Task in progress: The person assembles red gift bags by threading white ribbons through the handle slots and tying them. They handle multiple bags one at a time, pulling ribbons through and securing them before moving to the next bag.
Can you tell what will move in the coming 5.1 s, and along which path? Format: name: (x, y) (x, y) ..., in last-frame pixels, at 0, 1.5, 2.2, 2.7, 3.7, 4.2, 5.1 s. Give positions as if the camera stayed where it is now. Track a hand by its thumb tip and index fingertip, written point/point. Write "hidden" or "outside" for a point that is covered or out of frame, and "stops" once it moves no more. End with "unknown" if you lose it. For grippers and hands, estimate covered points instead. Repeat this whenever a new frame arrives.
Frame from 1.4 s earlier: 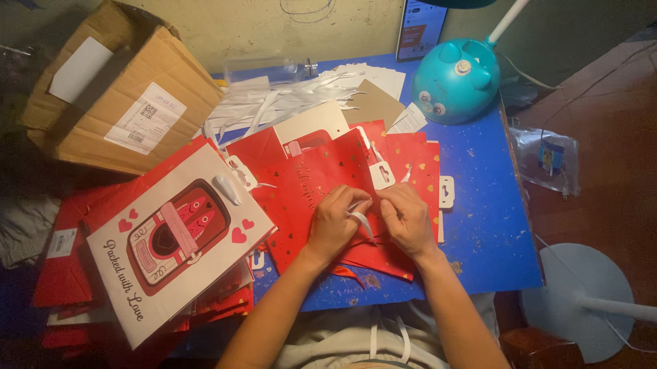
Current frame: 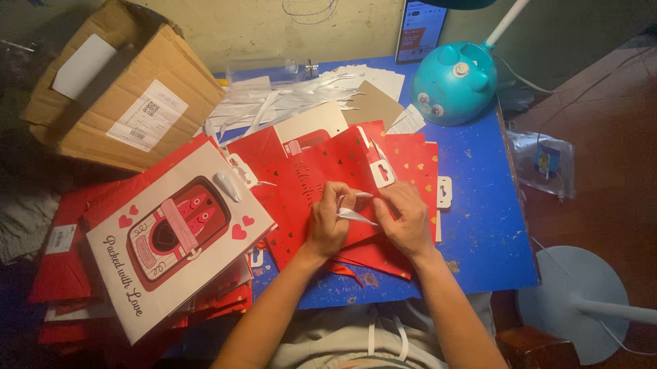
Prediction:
red Happy Valentine's gift bag: (326, 195) (351, 179) (348, 187) (345, 192) (331, 209) (324, 214) (334, 213)
white ribbon: (354, 214) (346, 201) (336, 189) (362, 241) (359, 250) (352, 255) (350, 245)
left hand: (352, 195)/(346, 193) (314, 199)/(330, 204) (312, 176)/(322, 169) (333, 180)/(334, 201) (366, 182)/(364, 180) (364, 184)/(359, 184) (360, 184)/(357, 187)
right hand: (376, 200)/(378, 193) (388, 193)/(389, 189) (380, 221)/(392, 231) (406, 188)/(416, 164) (391, 198)/(390, 177) (386, 208)/(374, 188) (388, 169)/(384, 158)

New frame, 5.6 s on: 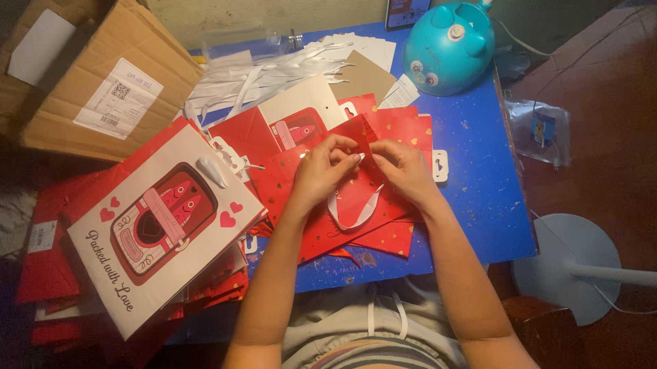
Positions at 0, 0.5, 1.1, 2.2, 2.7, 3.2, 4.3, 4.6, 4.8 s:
red Happy Valentine's gift bag: (331, 189) (332, 188) (324, 207) (328, 217) (328, 218) (327, 220) (372, 231) (359, 224) (355, 212)
white ribbon: (347, 223) (348, 209) (349, 233) (368, 219) (373, 213) (381, 208) (379, 260) (396, 261) (417, 211)
left hand: (359, 157)/(354, 149) (362, 161)/(359, 159) (373, 201)/(371, 194) (371, 208)/(368, 201) (371, 195)/(368, 196) (374, 197)/(372, 197) (366, 245)/(369, 220) (396, 229)/(387, 213) (381, 237)/(379, 224)
right hand: (374, 156)/(368, 147) (380, 156)/(372, 140) (385, 200)/(383, 191) (409, 184)/(413, 181) (410, 185)/(414, 184) (424, 183)/(426, 184) (411, 248)/(407, 236) (426, 283)/(480, 174) (434, 232)/(477, 165)

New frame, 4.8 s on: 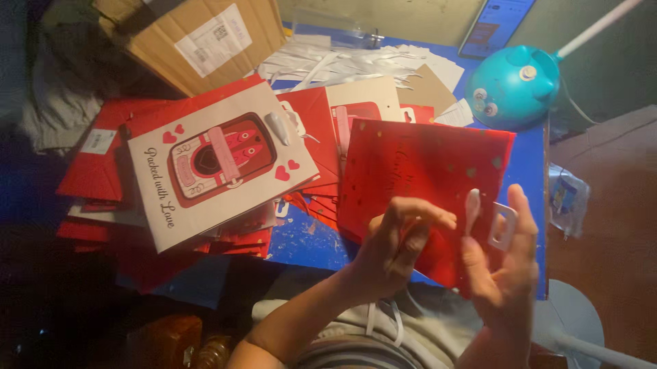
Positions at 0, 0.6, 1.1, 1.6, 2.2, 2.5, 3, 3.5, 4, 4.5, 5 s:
red Happy Valentine's gift bag: (423, 190) (221, 145) (165, 158) stops
white ribbon: (472, 208) (277, 127) (218, 161) stops
cream and red sardine-print gift bag: (334, 123) (334, 123) (334, 123) (333, 133) (341, 180) (330, 178) (334, 178) (342, 213) (339, 210) (334, 208) (336, 191)
white ribbon: hidden hidden hidden hidden hidden (356, 87) (400, 173) (491, 215) (477, 229) (472, 233) (471, 230)
stack of red gift bags with gold hearts: (416, 115) (416, 115) (416, 115) (422, 175) (410, 202) (428, 164) stops
left hand: (423, 228)/(427, 215) (348, 250)/(347, 253) (318, 237)/(315, 233) (381, 196)/(368, 157) (382, 227)/(374, 197) (378, 220)/(371, 191) (375, 225)/(370, 198) (405, 264)/(388, 217) (374, 244)/(368, 235) (377, 242)/(372, 229) (374, 221)/(372, 218)
right hand: (464, 243)/(520, 193) (319, 150)/(329, 110) (275, 180)/(272, 164) (383, 196)/(386, 169) (403, 145)/(400, 138) (358, 89)/(367, 87) (478, 229)/(475, 219) (484, 255)/(483, 251) (402, 243)/(401, 233) (385, 239)/(389, 235) (386, 226)/(390, 222)

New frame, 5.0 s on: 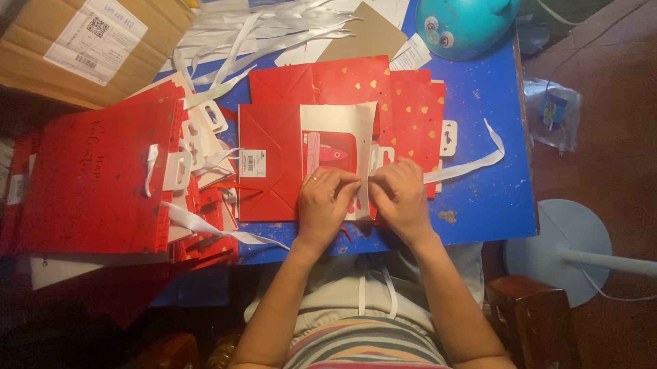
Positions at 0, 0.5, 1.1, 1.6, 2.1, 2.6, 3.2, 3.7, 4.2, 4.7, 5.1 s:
white ribbon: (462, 168) (445, 167) (439, 168) (432, 169) (429, 170) (346, 182) (346, 184) (343, 186) (328, 166) (302, 203) (311, 222)
left hand: (356, 184)/(353, 182) (361, 185)/(336, 143) (347, 176)/(344, 169) (352, 176)/(347, 176) (351, 176)/(347, 175) (356, 179)/(349, 178) (353, 179)/(348, 174) (356, 182)/(348, 177) (350, 181)/(349, 180) (278, 202)/(289, 203) (210, 255)/(225, 252)
right hand: (371, 186)/(374, 181) (373, 186)/(375, 182) (373, 186)/(374, 181) (369, 187)/(372, 182) (370, 187)/(373, 182) (369, 185)/(375, 181) (369, 185)/(373, 180) (370, 187)/(373, 182) (375, 186)/(375, 181) (370, 181)/(373, 167) (369, 182)/(375, 176)

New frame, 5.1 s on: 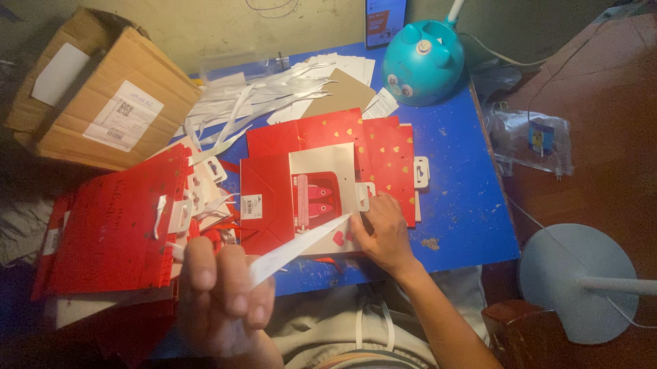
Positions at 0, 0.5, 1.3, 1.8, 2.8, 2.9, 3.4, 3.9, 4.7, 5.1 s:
white ribbon: (282, 254) (273, 277) (321, 245) (329, 237) (334, 235) (334, 235) (335, 234) (338, 236) (342, 232) (343, 231)
left hand: (192, 286)/(207, 283) (214, 336)/(229, 328) (340, 187)/(333, 190) (341, 184)/(339, 189) (345, 187)/(339, 186) stops
right hand: (353, 217)/(358, 212) (355, 218)/(362, 201) (353, 221)/(354, 189) (355, 190)/(354, 179) (348, 195)/(352, 180) (351, 196)/(357, 183) (351, 194)/(355, 179) (352, 192)/(357, 178) (373, 178)/(373, 177) (358, 195)/(362, 182)

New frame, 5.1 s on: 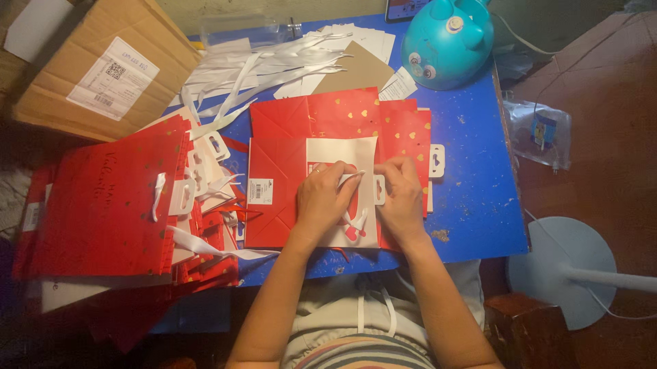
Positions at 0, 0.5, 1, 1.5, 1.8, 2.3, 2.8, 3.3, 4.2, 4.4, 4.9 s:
white ribbon: (352, 218) (354, 216) (353, 211) (354, 204) (355, 205) (357, 193) (357, 193) (354, 199) (356, 192) stops
left hand: (361, 177)/(352, 173) (362, 179)/(354, 169) (363, 180)/(355, 168) (358, 177)/(351, 164) (359, 179)/(350, 158) (339, 165)/(350, 157) (361, 182)/(356, 161) (357, 180)/(355, 173) (347, 175)/(354, 172) stops
right hand: (370, 181)/(375, 168) (369, 181)/(374, 167) (369, 180)/(375, 167) (369, 181)/(374, 167) (383, 169)/(383, 166) (369, 180)/(374, 165) (368, 182)/(375, 169) (367, 184)/(370, 167) stops

